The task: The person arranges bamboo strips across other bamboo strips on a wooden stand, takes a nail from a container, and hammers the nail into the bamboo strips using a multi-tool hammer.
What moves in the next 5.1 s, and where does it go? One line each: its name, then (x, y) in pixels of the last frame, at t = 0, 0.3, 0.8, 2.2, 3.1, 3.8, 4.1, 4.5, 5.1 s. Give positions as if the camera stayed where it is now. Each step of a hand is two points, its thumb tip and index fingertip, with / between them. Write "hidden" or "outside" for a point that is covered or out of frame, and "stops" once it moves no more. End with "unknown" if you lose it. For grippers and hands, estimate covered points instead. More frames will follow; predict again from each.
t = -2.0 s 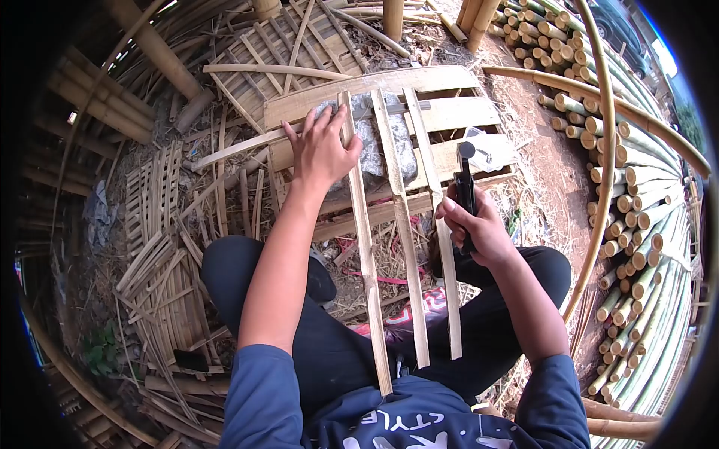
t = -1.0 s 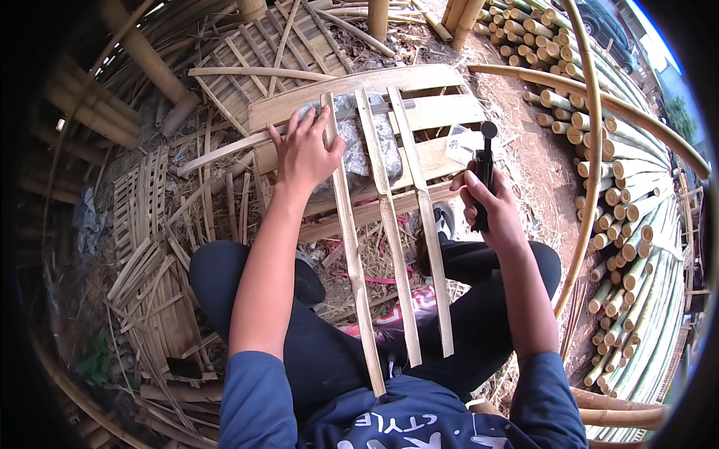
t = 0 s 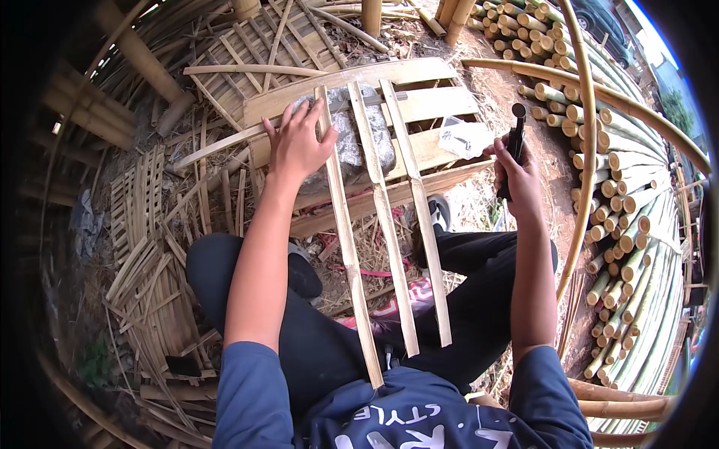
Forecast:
black multi-tool hammer: (513, 146) (513, 146) (458, 158) (472, 179) (371, 219) (237, 181) (247, 180) stops
left hand: (333, 128)/(317, 101) (336, 121)/(316, 91) (396, 167)/(380, 125) (299, 212)/(293, 211) (362, 190)/(397, 198) (188, 154)/(225, 166) (201, 150)/(237, 166) (206, 151)/(239, 167) (207, 155)/(242, 167)
right hand: (496, 141)/(496, 145) (497, 143)/(497, 147) (429, 189)/(436, 168) (447, 192)/(451, 185) (386, 265)/(381, 249) (481, 141)/(477, 140) (474, 147)/(472, 142) stops

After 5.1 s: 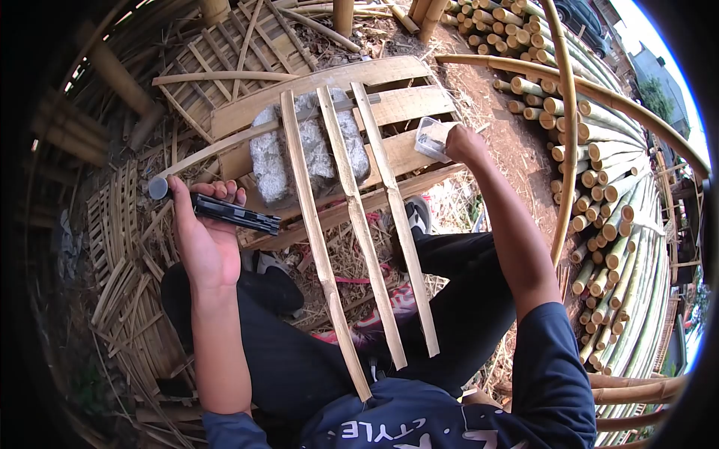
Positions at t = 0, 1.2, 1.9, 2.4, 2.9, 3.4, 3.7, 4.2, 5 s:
left hand: (168, 182)/(205, 193) (176, 178)/(210, 193) (183, 179)/(218, 191) (182, 181)/(215, 191) (179, 180)/(212, 195) (182, 179)/(214, 196) (184, 179)/(215, 194) (188, 179)/(218, 195) (192, 180)/(223, 193)
right hand: (451, 149)/(452, 143) (427, 141)/(420, 133) (428, 141)/(425, 140) (431, 134)/(431, 134) (440, 124)/(440, 122) (438, 132)/(436, 127) (439, 139)/(438, 130) (423, 143)/(421, 135) (424, 139)/(422, 140)

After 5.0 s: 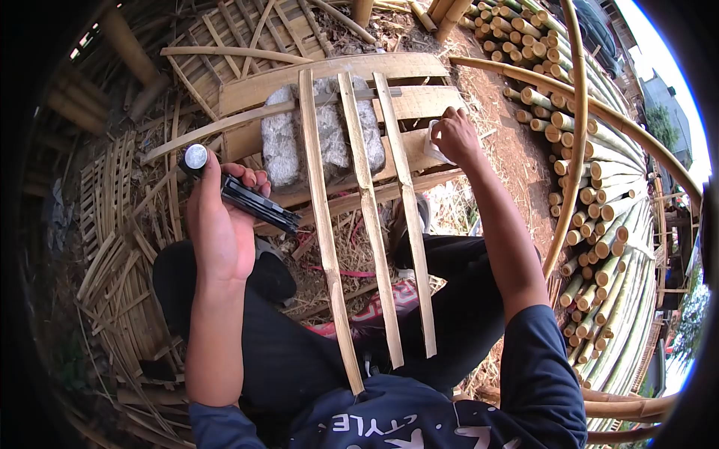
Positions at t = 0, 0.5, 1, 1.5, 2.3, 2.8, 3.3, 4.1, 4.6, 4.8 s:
black multi-tool hammer: (239, 194) (237, 192) (236, 195) (237, 195) (240, 194) (242, 197) (244, 200) (248, 201) (259, 204) (264, 208)
small metal nail: hidden hidden hidden hidden hidden (449, 124) (452, 117) (446, 116) (436, 117) (435, 120)
right hand: (438, 139)/(436, 139) (444, 135)/(439, 136) (442, 140)/(440, 137) (445, 138)/(442, 138) (444, 134)/(442, 136) (451, 127)/(449, 124) (455, 112)/(453, 108) (454, 107)/(453, 105) (445, 109)/(444, 109) (444, 110)/(441, 111)

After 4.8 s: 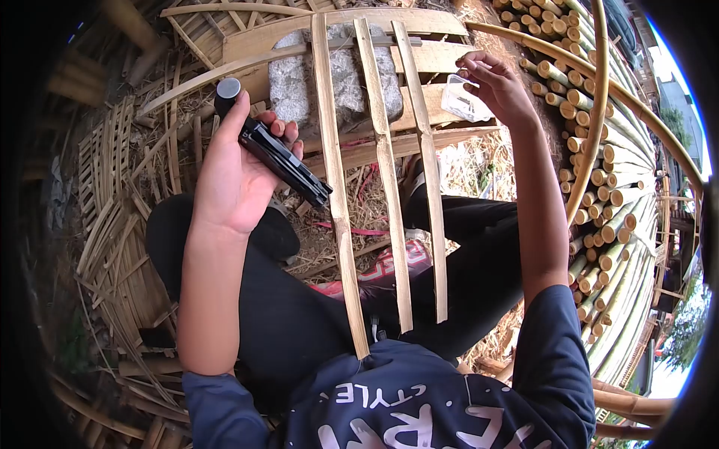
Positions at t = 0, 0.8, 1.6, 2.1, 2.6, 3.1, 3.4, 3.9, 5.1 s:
black multi-tool hammer: (270, 148) (270, 147) (285, 139) (319, 141) (369, 106) (438, 57) (444, 55) (434, 55) (464, 45)
small metal nail: (458, 72) (458, 70) (376, 206) (344, 224) (364, 183) (421, 117) (426, 114) (420, 113) (320, 49)
left hand: (240, 92)/(264, 120) (240, 93)/(267, 117) (249, 90)/(286, 109) (289, 92)/(331, 120) (229, 92)/(240, 121) outside (436, 435)/(398, 446) (360, 70)/(333, 88) (315, 62)/(326, 35)
right hand: (468, 62)/(465, 62) (469, 63)/(466, 62) (388, 212)/(379, 204) (354, 229)/(345, 221) (370, 188)/(372, 182) (423, 118)/(424, 117) (428, 115)/(430, 113) (419, 118)/(422, 115) (463, 68)/(486, 32)

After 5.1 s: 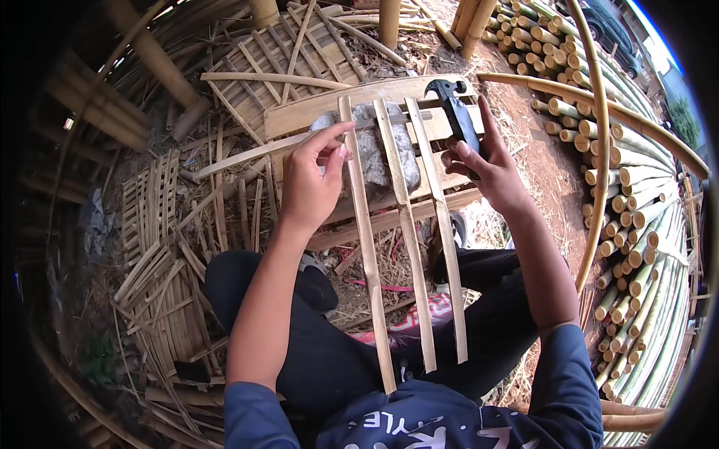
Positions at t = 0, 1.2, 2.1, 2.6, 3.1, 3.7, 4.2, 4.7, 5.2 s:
black multi-tool hammer: (458, 121) (497, 123) (495, 125) (493, 124) (493, 126) (492, 132) (491, 133) (486, 131) (480, 134)
small metal nail: (347, 140) (340, 122) (344, 86) (344, 90) (343, 86) (351, 108) (343, 106) (342, 105) (346, 113)
left hand: (344, 152)/(350, 129) (338, 123)/(333, 125) (345, 85)/(341, 88) (342, 90)/(338, 96) (341, 87)/(338, 87) (352, 111)/(345, 109) (344, 109)/(339, 108) (343, 110)/(340, 108) (346, 115)/(342, 115)
right hand: (457, 144)/(477, 102) (503, 136)/(487, 123) (503, 138)/(490, 121) (501, 137)/(488, 121) (500, 128)/(480, 114) (497, 131)/(477, 119) (496, 132)/(480, 125) (499, 129)/(467, 117) (491, 129)/(457, 123)

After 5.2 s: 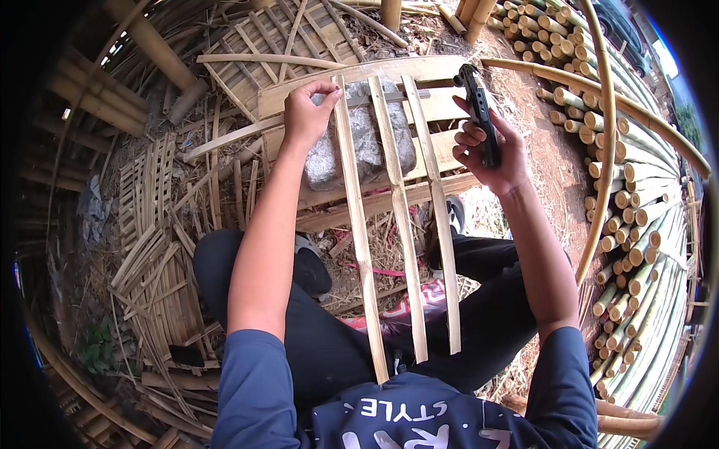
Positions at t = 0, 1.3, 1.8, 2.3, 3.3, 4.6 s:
black multi-tool hammer: (480, 113) (470, 117) (469, 117) (468, 117) (465, 118) (399, 89)
right hand: (491, 108)/(455, 101) (484, 112)/(448, 106) (481, 113)/(447, 106) (480, 113)/(446, 107) (476, 114)/(443, 107) (404, 106)/(409, 91)

